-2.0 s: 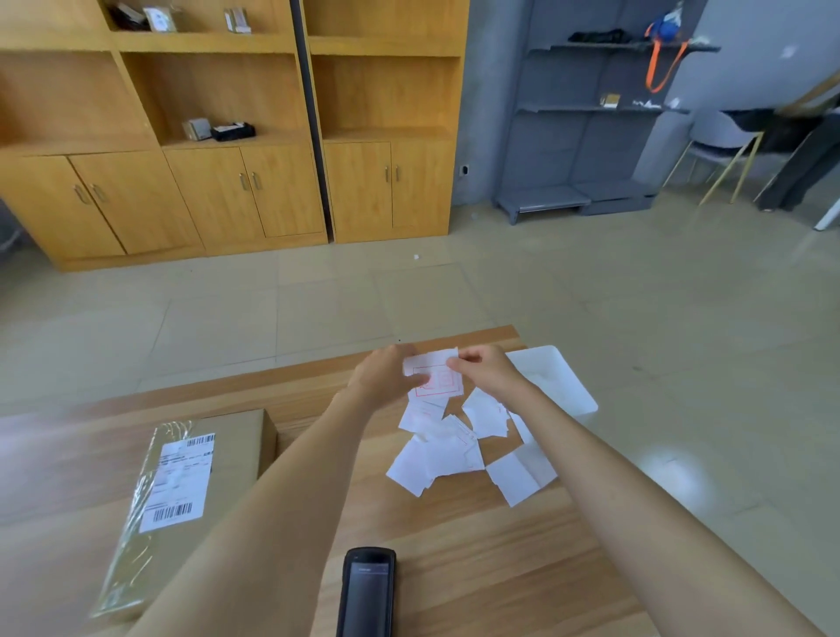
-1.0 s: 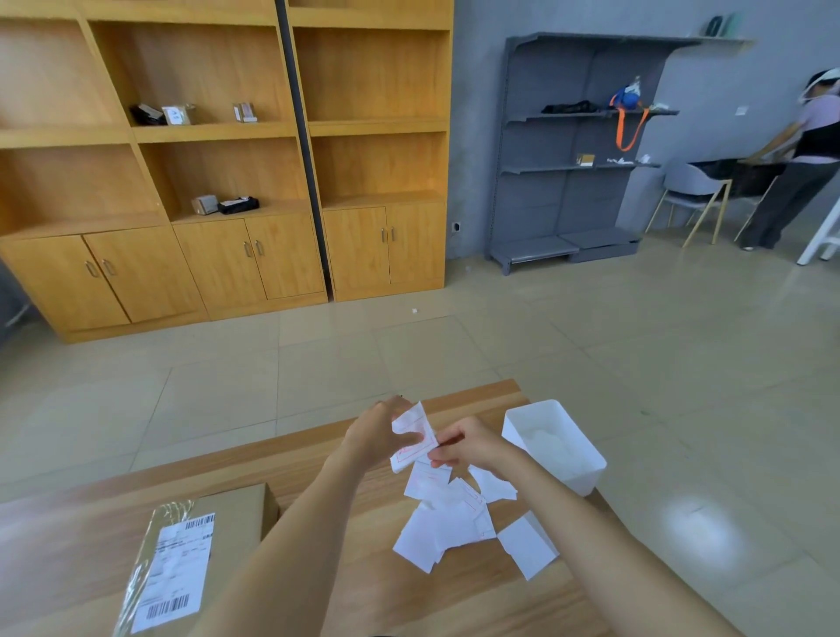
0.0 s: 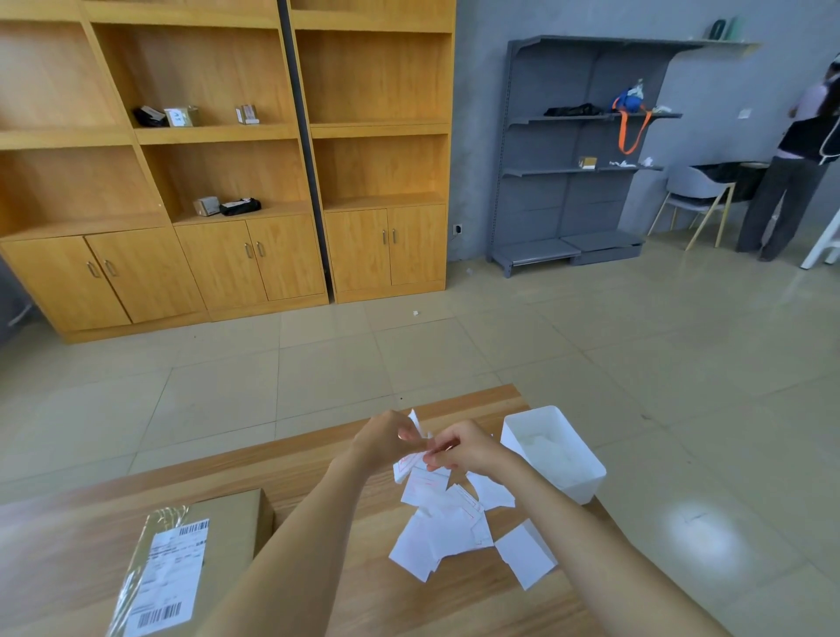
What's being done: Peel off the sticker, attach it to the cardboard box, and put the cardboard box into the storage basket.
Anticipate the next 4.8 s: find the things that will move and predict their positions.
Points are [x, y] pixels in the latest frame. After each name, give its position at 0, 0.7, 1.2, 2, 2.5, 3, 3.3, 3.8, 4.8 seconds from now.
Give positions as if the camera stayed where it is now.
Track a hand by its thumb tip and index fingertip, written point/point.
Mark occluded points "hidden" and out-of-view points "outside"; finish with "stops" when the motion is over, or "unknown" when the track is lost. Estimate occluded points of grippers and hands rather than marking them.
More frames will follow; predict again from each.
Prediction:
white sticker with red characters: [412, 444] [414, 441] [411, 439] [411, 436] [410, 429] [408, 428] [406, 430] [394, 433] [339, 440]
translucent sticker backing paper: hidden hidden hidden [415, 437] [418, 428] [418, 428] [421, 429] [427, 425] [462, 428]
left hand: [434, 441]/[417, 448] [428, 440]/[421, 445] [422, 435]/[417, 441] [402, 439]/[391, 449] [397, 435]/[389, 443] [388, 439]/[379, 446] [384, 438]/[373, 446] [370, 440]/[366, 443] [332, 439]/[332, 441]
right hand: [429, 462]/[425, 460] [430, 452]/[426, 449] [427, 443]/[424, 445] [422, 438]/[428, 440] [429, 432]/[435, 437] [432, 430]/[439, 433] [434, 430]/[440, 433] [443, 427]/[446, 432] [480, 433]/[482, 439]

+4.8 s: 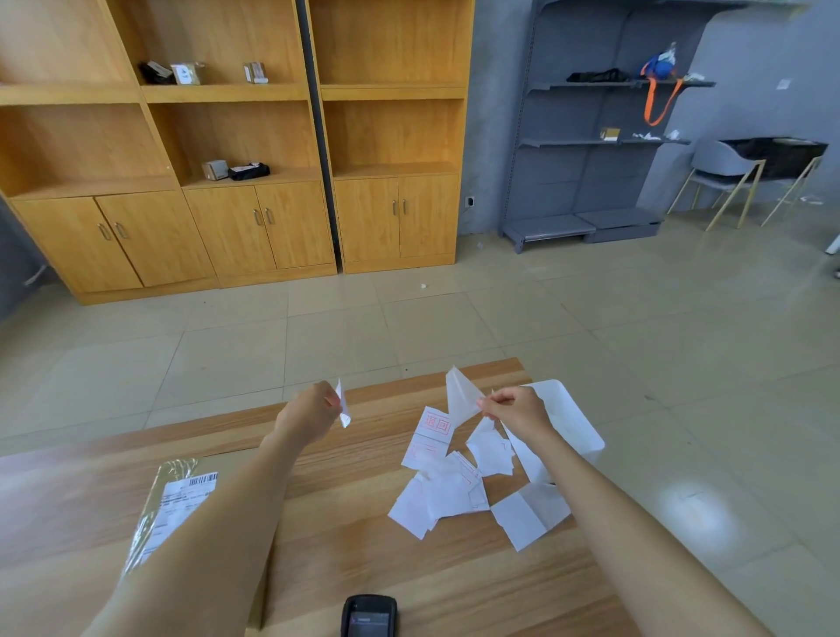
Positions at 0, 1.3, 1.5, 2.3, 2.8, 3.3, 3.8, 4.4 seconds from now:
white sticker with red characters: [343, 403] [471, 423] [474, 420] [404, 422] [343, 446] [268, 492] [209, 565] [209, 580]
translucent sticker backing paper: [463, 397] [558, 429] [549, 415] hidden hidden hidden hidden hidden
left hand: [335, 402]/[335, 404] [458, 424]/[461, 419] [460, 419]/[464, 415] [419, 438]/[394, 441] [313, 462]/[315, 466] [236, 508]/[234, 517] [177, 584]/[166, 597] [171, 597]/[154, 611]
right hand: [481, 402]/[483, 408] [575, 447]/[577, 435] [543, 429]/[543, 425] [422, 429]/[424, 424] [366, 445]/[369, 439] [291, 484]/[297, 483] [237, 551]/[238, 554] [241, 562]/[238, 569]

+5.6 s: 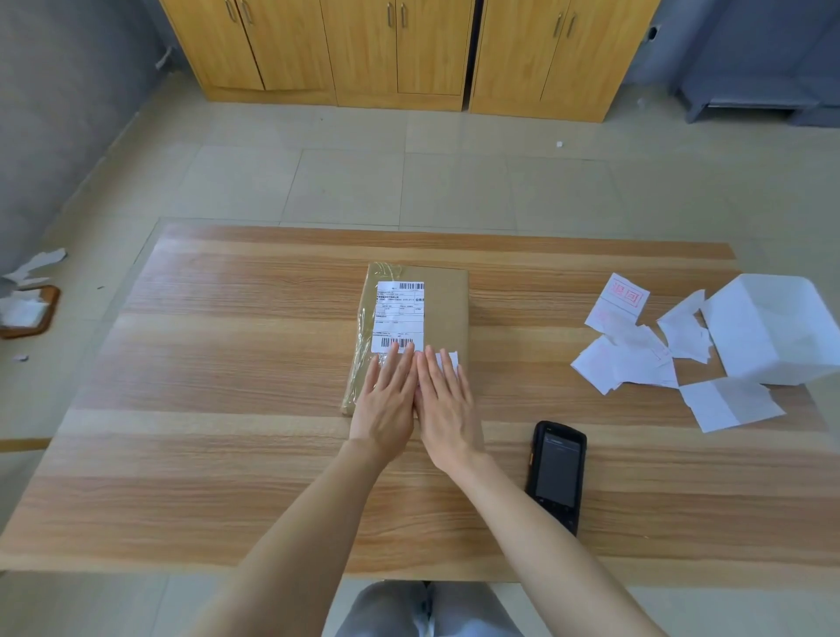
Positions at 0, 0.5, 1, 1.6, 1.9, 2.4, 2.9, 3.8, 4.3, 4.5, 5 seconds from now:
white sticker with red characters: [432, 369] [431, 376] [431, 376] [432, 378] [429, 379] [377, 350] [226, 397] outside outside outside outside
taped cardboard box with shipping label: [412, 336] [412, 336] [412, 336] [412, 339] [410, 341] [347, 312] [170, 366] outside outside outside outside
left hand: [408, 399]/[408, 371] [387, 399]/[385, 375] [362, 344]/[335, 342] [364, 340]/[367, 352] [359, 345]/[364, 355] [295, 328]/[294, 338] [107, 410]/[127, 414] outside outside outside outside
right hand: [418, 390]/[426, 367] [448, 384]/[465, 372] [459, 349]/[480, 348] [454, 339]/[466, 350] [450, 339]/[461, 350] [382, 315]/[393, 312] [212, 364]/[243, 338] outside outside outside outside

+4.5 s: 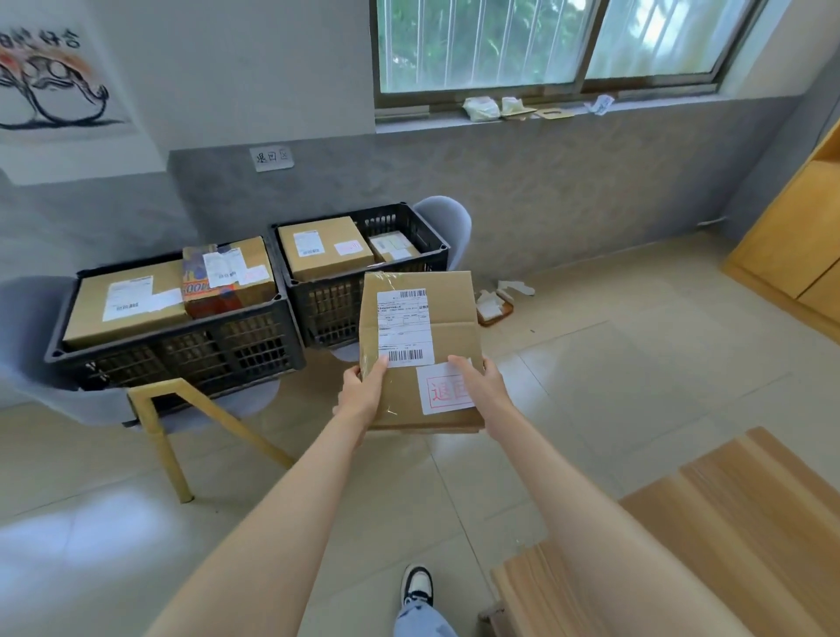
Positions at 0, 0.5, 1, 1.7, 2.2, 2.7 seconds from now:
white sticker with red characters: [445, 386] [444, 292] [432, 249] [418, 215] [414, 229] [411, 242]
taped cardboard box with shipping label: [420, 348] [423, 264] [415, 229] [404, 202] [398, 217] [395, 230]
left hand: [382, 347]/[364, 366] [395, 261]/[373, 285] [391, 229]/[376, 251] [384, 204]/[372, 222] [383, 219]/[374, 237] [380, 232]/[372, 249]
right hand: [449, 355]/[473, 353] [446, 267]/[457, 273] [434, 229]/[439, 236] [418, 197]/[425, 206] [412, 214]/[418, 219] [408, 227]/[416, 233]

